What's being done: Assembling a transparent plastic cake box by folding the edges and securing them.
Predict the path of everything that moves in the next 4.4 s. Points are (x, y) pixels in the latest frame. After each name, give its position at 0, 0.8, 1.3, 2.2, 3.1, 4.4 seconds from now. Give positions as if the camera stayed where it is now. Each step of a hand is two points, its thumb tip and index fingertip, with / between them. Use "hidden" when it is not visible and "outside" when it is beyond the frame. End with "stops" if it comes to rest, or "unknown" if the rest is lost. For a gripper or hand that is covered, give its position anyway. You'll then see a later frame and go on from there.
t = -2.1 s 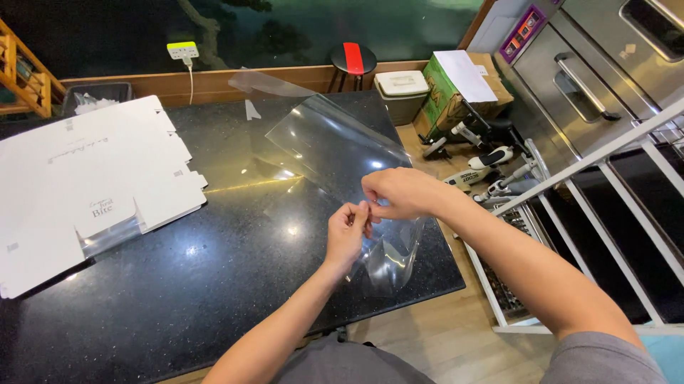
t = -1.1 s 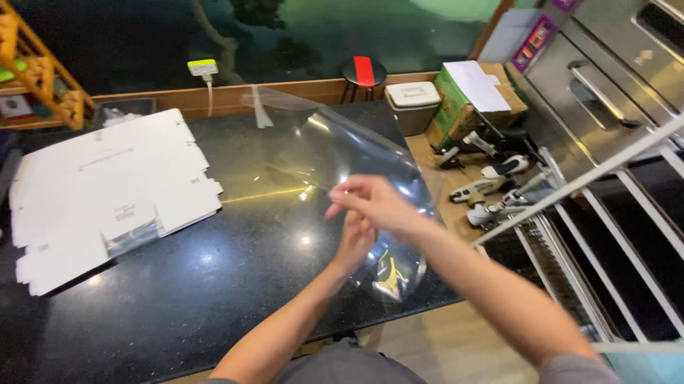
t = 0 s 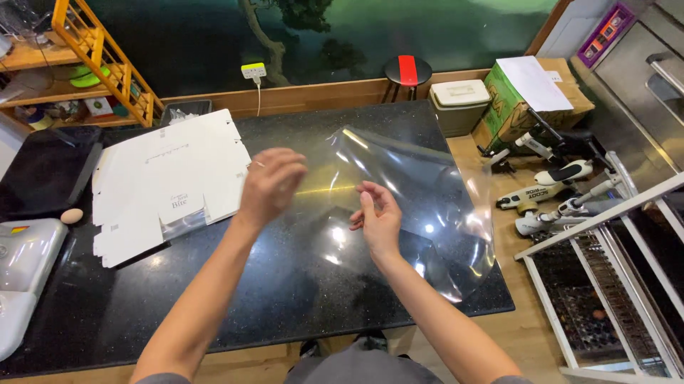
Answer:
transparent plastic cake box sheet: (390, 197) (381, 178) (373, 181) (361, 173) (365, 176) (369, 184)
left hand: (303, 172)/(302, 169) (340, 197)/(341, 181) (324, 205)/(329, 193) (321, 205)/(326, 195) (325, 214)/(332, 197) (325, 203)/(330, 195)
right hand: (365, 194)/(363, 185) (346, 187)/(344, 177) (334, 191)/(333, 185) (328, 196)/(321, 187) (341, 204)/(331, 195) (341, 207)/(331, 210)

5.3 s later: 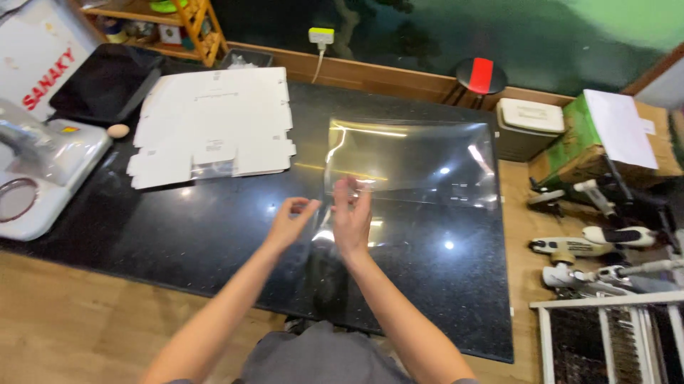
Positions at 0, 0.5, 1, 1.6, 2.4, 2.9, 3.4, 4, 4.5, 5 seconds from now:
transparent plastic cake box sheet: (401, 181) (366, 113) (363, 162) (396, 172) (383, 171) (381, 168) (379, 169) (371, 165) (374, 166) (375, 170)
left hand: (315, 207)/(306, 202) (268, 256)/(317, 284) (318, 179)/(341, 183) (405, 212)/(414, 209) (410, 204)/(417, 201) (410, 205)/(417, 206) (406, 205)/(413, 202) (403, 195)/(414, 185) (392, 215)/(393, 210) (395, 214)/(398, 215)
right hand: (346, 183)/(347, 178) (392, 91)/(370, 83) (451, 216)/(456, 208) (461, 248)/(500, 239) (427, 212)/(427, 200) (412, 215)/(413, 204) (411, 214)/(412, 199) (406, 205)/(404, 185) (394, 213)/(393, 200) (393, 214)/(398, 202)

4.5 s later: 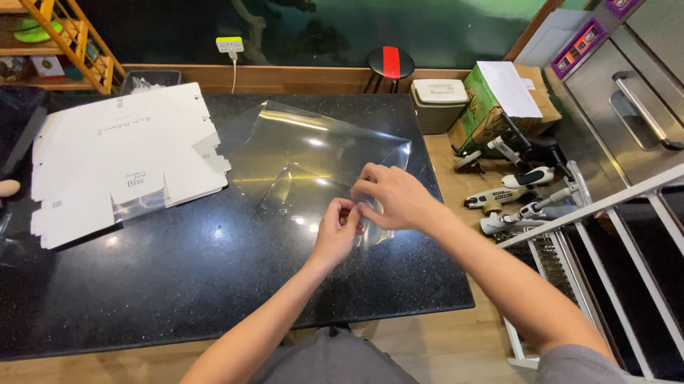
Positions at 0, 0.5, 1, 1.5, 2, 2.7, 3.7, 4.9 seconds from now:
transparent plastic cake box sheet: (329, 169) (330, 172) (331, 172) (331, 173) (340, 178) (343, 184) (361, 185) (361, 184)
left hand: (357, 210)/(356, 206) (360, 209)/(362, 209) (362, 209)/(365, 208) (360, 202)/(361, 208) (243, 199)/(220, 193) (224, 164)/(221, 166) (307, 201)/(310, 188) (318, 218)/(319, 210)
right hand: (360, 208)/(357, 196) (359, 209)/(361, 196) (366, 205)/(367, 192) (317, 193)/(319, 199) (305, 171)/(300, 166) (348, 178)/(338, 175) (314, 188)/(310, 186) (325, 208)/(315, 208)

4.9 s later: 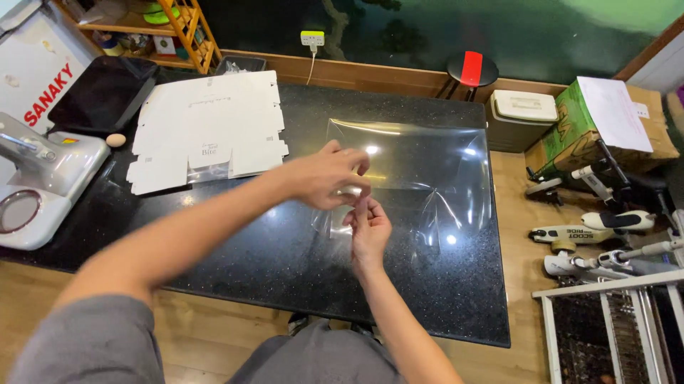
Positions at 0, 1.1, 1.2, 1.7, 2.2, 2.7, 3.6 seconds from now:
transparent plastic cake box sheet: (404, 183) (398, 184) (398, 187) (388, 187) (366, 192) (362, 194) (375, 202)
left hand: (353, 208)/(355, 200) (348, 196)/(343, 171) (347, 198)/(338, 170) (320, 177)/(311, 190) (306, 243)/(295, 222) (305, 222)/(270, 223) (328, 150)/(324, 157)
right hand: (364, 200)/(355, 199) (355, 197)/(352, 200) (357, 201)/(350, 203) (457, 173)/(466, 191) (424, 253)/(437, 229) (410, 239)/(422, 232) (436, 202)/(437, 209)

